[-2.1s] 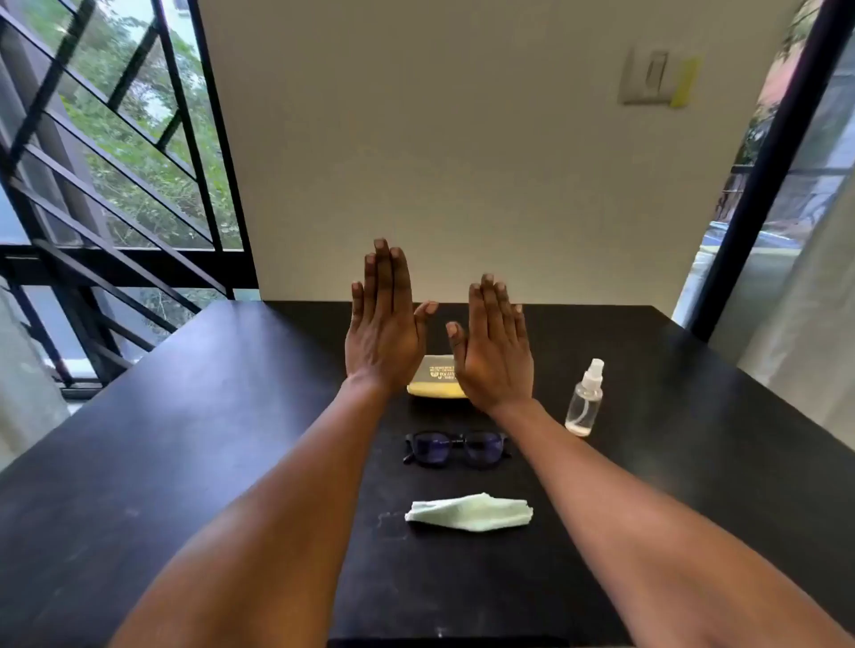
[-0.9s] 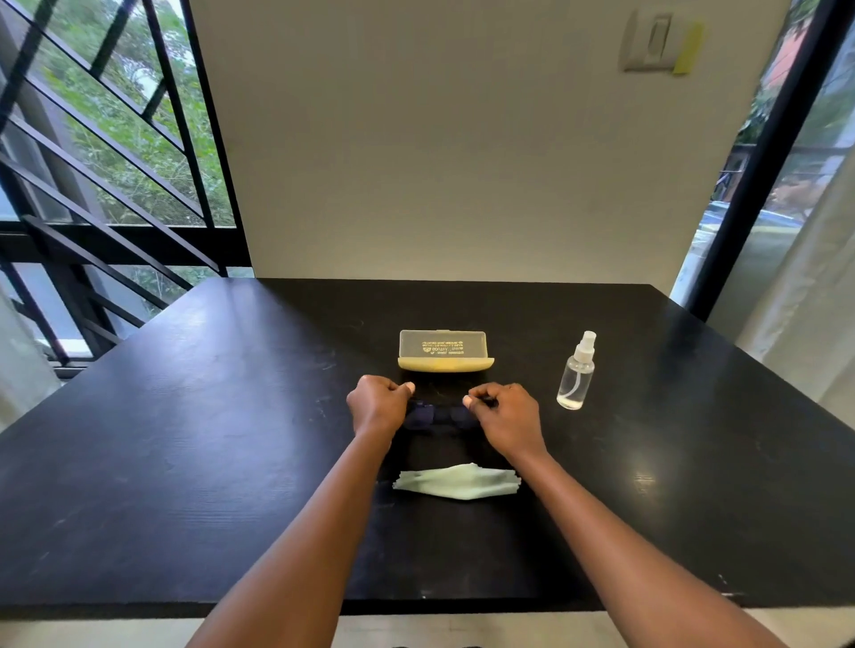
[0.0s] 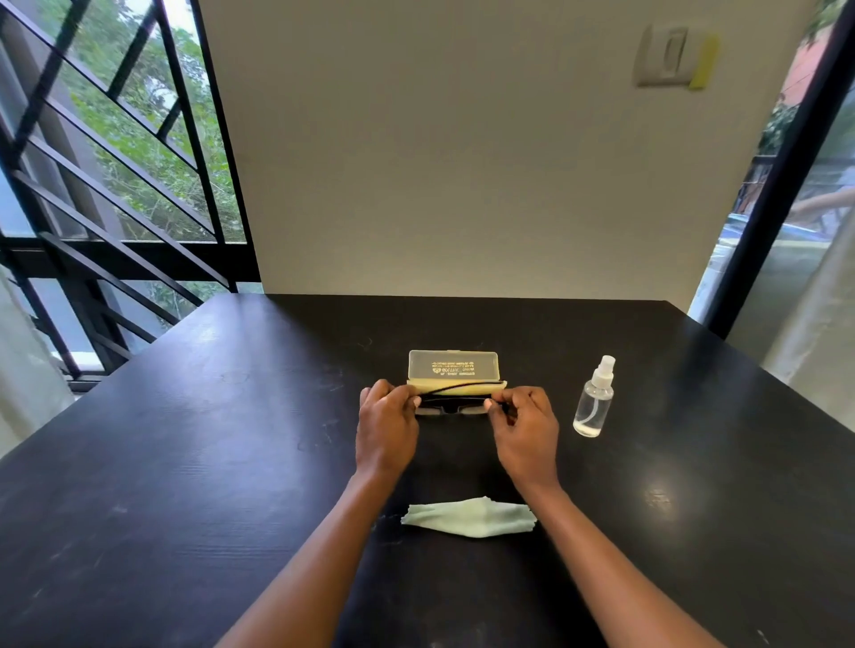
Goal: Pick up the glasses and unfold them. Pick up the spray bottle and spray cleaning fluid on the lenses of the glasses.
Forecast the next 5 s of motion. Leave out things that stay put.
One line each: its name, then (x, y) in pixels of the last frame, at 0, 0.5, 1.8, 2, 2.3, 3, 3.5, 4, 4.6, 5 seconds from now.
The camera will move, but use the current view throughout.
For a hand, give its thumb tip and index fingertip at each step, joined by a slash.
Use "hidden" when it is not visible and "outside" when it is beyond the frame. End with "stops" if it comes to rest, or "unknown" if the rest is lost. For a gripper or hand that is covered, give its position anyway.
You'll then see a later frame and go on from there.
black-framed glasses: (452, 402) (455, 401) (489, 360) (496, 345) (488, 334) (503, 359) stops
small clear spray bottle: (594, 398) (594, 398) (594, 398) (594, 398) (595, 397) (596, 395) (576, 408) (510, 412) (491, 409) (504, 408)
left hand: (408, 391)/(412, 386) (406, 372)/(407, 371) (439, 353)/(444, 335) (437, 330)/(445, 320) (424, 318)/(432, 315) (441, 346)/(448, 342) stops
right hand: (490, 403)/(493, 398) (494, 403)/(500, 395) (542, 328)/(538, 326) (560, 311)/(539, 321) (608, 325)/(602, 330) (573, 395)/(614, 356) (547, 378)/(583, 335) (482, 409)/(492, 351) (469, 402)/(479, 348) (481, 399)/(495, 347)

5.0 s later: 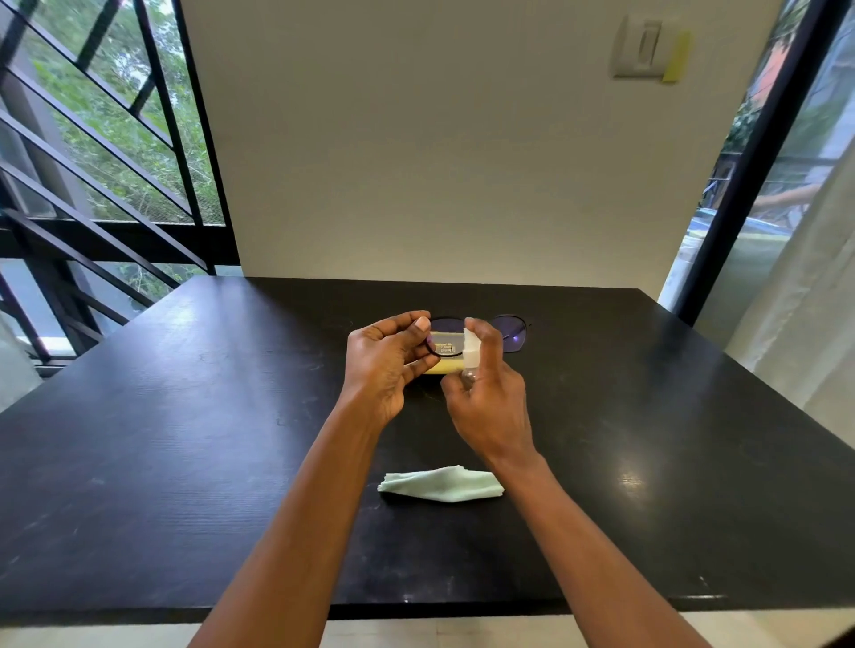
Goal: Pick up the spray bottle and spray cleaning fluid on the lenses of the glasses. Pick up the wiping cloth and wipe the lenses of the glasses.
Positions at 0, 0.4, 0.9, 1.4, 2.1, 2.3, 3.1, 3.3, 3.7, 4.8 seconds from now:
black-framed glasses: (477, 331) (473, 329) (466, 324) (465, 327) (460, 329) (462, 331) (464, 339) (500, 324) (465, 336) (468, 339)
small clear spray bottle: (472, 369) (525, 370) (566, 364) (589, 374) (580, 378) stops
pale green wiping cloth: (442, 485) (442, 485) (442, 485) (442, 485) (442, 485) (442, 483) (493, 383) (439, 368) (434, 390) (434, 371)
left hand: (422, 321)/(429, 316) (418, 316)/(426, 313) (410, 312)/(416, 312) (409, 317)/(413, 315) (406, 319)/(410, 318) (408, 321)/(413, 320) (420, 331)/(426, 329) (424, 334)/(432, 332) (415, 336)/(421, 335) (408, 334)/(420, 331)
right hand: (456, 372)/(469, 321) (502, 363)/(521, 319) (541, 357)/(577, 314) (568, 386)/(589, 339) (498, 402)/(495, 398) (457, 465)/(450, 459) (489, 299)/(484, 306) (435, 333)/(431, 330) (450, 388)/(442, 361) (434, 371)/(429, 344)

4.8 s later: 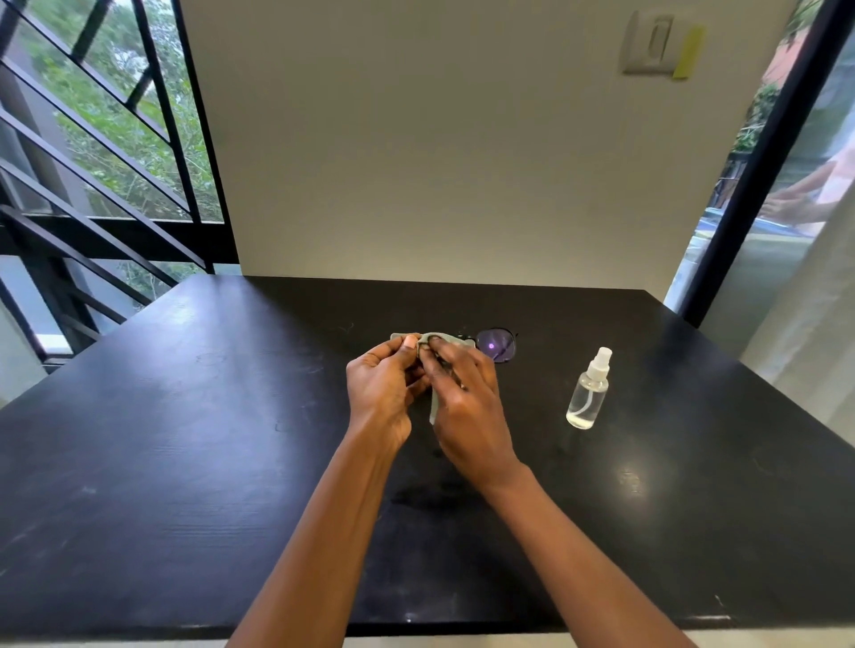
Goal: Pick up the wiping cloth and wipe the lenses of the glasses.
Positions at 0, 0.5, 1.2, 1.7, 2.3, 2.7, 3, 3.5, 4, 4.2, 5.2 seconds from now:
black-framed glasses: (473, 345) (480, 342) (476, 348) (465, 350) (460, 355) (471, 353) (462, 355) (455, 351) (448, 355) stops
pale green wiping cloth: (438, 378) (445, 334) (449, 346) (452, 397) (444, 409) (442, 350) (446, 392) (532, 380) (491, 402) (499, 403) (489, 418)
left hand: (411, 339)/(423, 337) (413, 335)/(424, 333) (413, 342)/(426, 341) (404, 346)/(415, 344) (400, 344)/(410, 343) (405, 343)/(419, 341) (401, 346)/(414, 345) (398, 341)/(405, 337) (393, 351)/(399, 346) stops
right hand: (437, 378)/(433, 349) (451, 376)/(439, 337) (454, 381)/(441, 343) (476, 391)/(459, 352) (463, 402)/(445, 367) (451, 382)/(428, 347) (453, 389)/(437, 370) (547, 335)/(539, 308) (492, 394)/(480, 361) (502, 375)/(494, 344) (505, 391)/(491, 361)

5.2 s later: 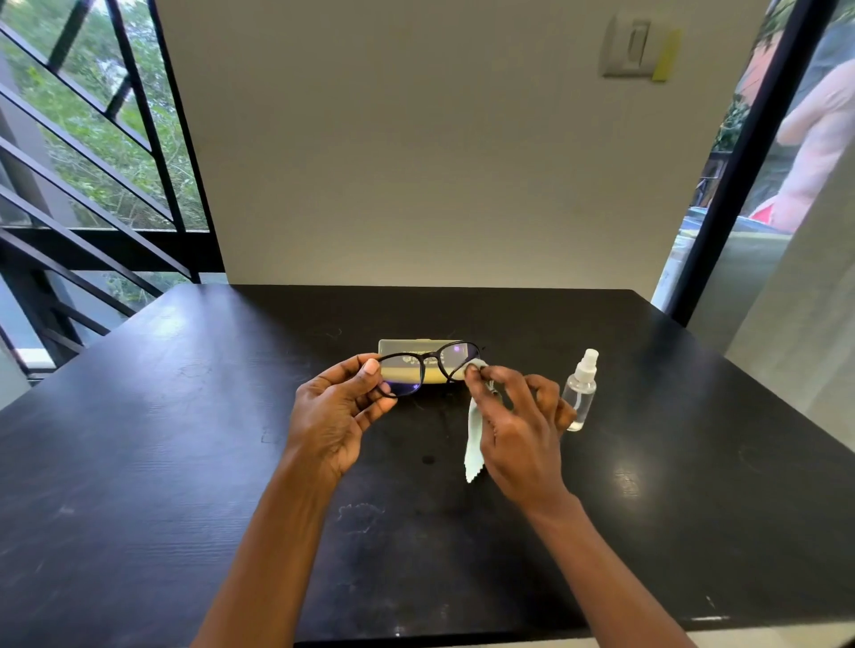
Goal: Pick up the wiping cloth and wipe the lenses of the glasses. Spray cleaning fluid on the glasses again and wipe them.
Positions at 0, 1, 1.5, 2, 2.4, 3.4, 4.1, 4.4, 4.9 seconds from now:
black-framed glasses: (430, 366) (430, 362) (431, 364) (434, 366) (431, 366) (421, 372) (405, 374) (416, 385) (425, 415)
pale green wiping cloth: (474, 425) (474, 344) (470, 414) (473, 400) (475, 427) (471, 429) (461, 485) stops
left hand: (373, 364)/(382, 358) (375, 357)/(384, 351) (373, 360)/(381, 354) (376, 361)/(385, 356) (370, 366)/(380, 359) (360, 363)/(370, 357) (343, 373)/(353, 364) (352, 382)/(365, 372) (357, 404)/(372, 393)
right hand: (491, 396)/(477, 366) (480, 366)/(466, 334) (491, 391)/(480, 360) (477, 378)/(462, 346) (491, 394)/(473, 367) (498, 389)/(481, 359) (439, 438)/(437, 436) (490, 374)/(480, 390) (497, 370)/(481, 371)

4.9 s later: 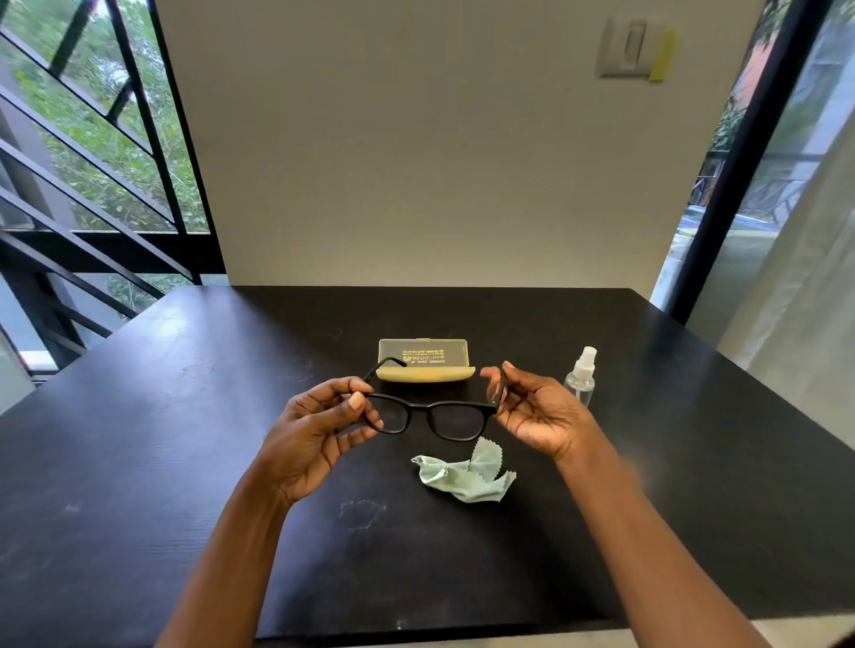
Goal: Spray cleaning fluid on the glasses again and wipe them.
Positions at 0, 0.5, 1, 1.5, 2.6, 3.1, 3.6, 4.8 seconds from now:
black-framed glasses: (425, 413) (423, 397) (462, 376) (473, 364) (442, 368) (452, 368) (451, 376) (447, 381)
small clear spray bottle: (581, 381) (581, 381) (581, 381) (581, 381) (547, 389) (455, 403) (444, 411) (559, 385)
left hand: (358, 402)/(373, 390) (354, 398)/(372, 381) (425, 383)/(430, 364) (435, 398)/(451, 377) (392, 361)/(389, 345) (388, 366)/(390, 348) (393, 377)/(393, 355) (388, 377)/(382, 356)
right hand: (496, 368)/(481, 369) (502, 327)/(498, 318) (476, 318)/(468, 314) (458, 334)/(453, 330) (531, 382)/(563, 338) (443, 419)/(434, 361) (436, 426)/(430, 371) (548, 403)/(566, 344)

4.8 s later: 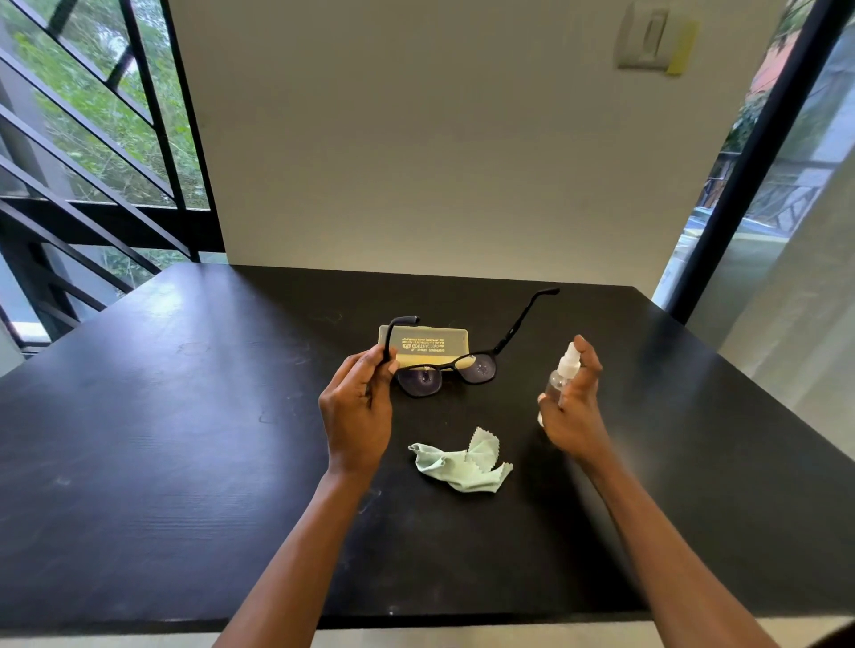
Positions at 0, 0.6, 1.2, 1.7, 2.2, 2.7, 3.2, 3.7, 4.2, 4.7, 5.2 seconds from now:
black-framed glasses: (449, 370) (445, 376) (439, 379) (441, 386) (440, 388) (445, 387) stops
pale green wiping cloth: (462, 465) (462, 465) (454, 457) (441, 455) (423, 429) (417, 421) (419, 428) (424, 430) (424, 425) stops
left hand: (389, 363)/(384, 342) (387, 368)/(383, 352) (383, 372)/(380, 354) (386, 379)/(383, 362) (388, 387)/(387, 367) stops
right hand: (548, 397)/(570, 338) (539, 371)/(565, 352) (460, 412)/(463, 417) (462, 428)/(464, 436) (433, 383)/(432, 385) (421, 423)/(422, 391) (430, 418)/(437, 395) (433, 417)/(437, 403) (422, 416)/(413, 401) (429, 419)/(431, 387) (435, 416)/(435, 406)

